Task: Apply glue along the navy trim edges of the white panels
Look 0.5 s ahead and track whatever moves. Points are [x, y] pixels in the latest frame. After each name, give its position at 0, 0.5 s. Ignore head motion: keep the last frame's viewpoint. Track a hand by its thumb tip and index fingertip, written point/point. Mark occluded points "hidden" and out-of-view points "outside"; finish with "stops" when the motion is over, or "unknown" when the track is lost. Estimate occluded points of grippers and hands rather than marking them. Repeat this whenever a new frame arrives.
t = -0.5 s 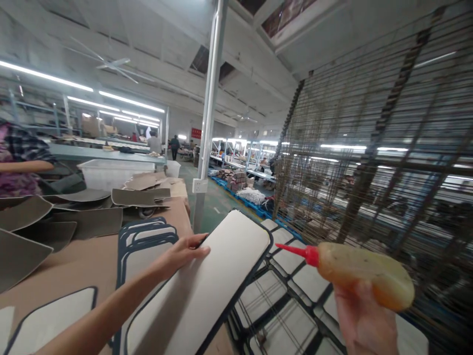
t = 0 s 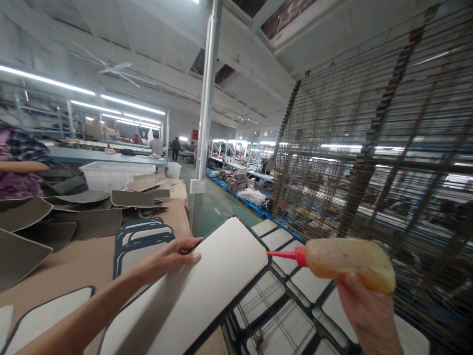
right hand: [342, 263]/[359, 242] [342, 266]/[355, 253]

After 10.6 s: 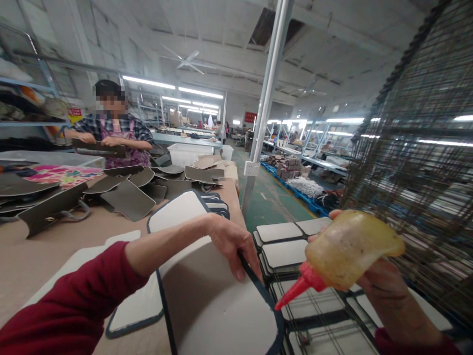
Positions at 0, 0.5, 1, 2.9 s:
yellow glue bottle with red nozzle: [347, 248] [336, 248] [322, 241] [343, 251]
white panel with navy trim: [207, 281] [209, 292] [205, 293] [193, 278]
left hand: [239, 295]/[261, 291] [241, 308]/[266, 305] [230, 300]/[262, 296] [229, 255]/[244, 256]
right hand: [349, 250]/[333, 217] [347, 243]/[328, 230] [333, 237]/[321, 226] [339, 253]/[348, 238]

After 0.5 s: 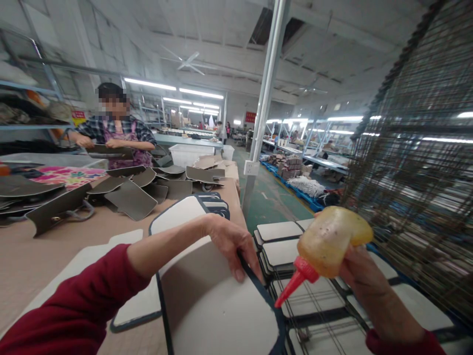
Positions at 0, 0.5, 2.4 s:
yellow glue bottle with red nozzle: [329, 243] [316, 236] [337, 245]
white panel with navy trim: [207, 284] [203, 285] [193, 272]
left hand: [237, 298]/[262, 297] [227, 291]/[258, 289] [227, 250]/[242, 252]
right hand: [339, 237]/[322, 226] [326, 231]/[316, 222] [333, 248]/[342, 233]

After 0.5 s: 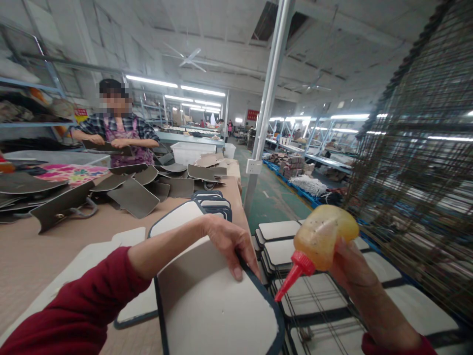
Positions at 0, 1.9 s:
yellow glue bottle with red nozzle: [323, 238] [344, 248]
white panel with navy trim: [207, 286] [196, 272]
left hand: [231, 293]/[263, 291] [231, 251]/[245, 252]
right hand: [334, 233]/[323, 223] [340, 250]/[350, 235]

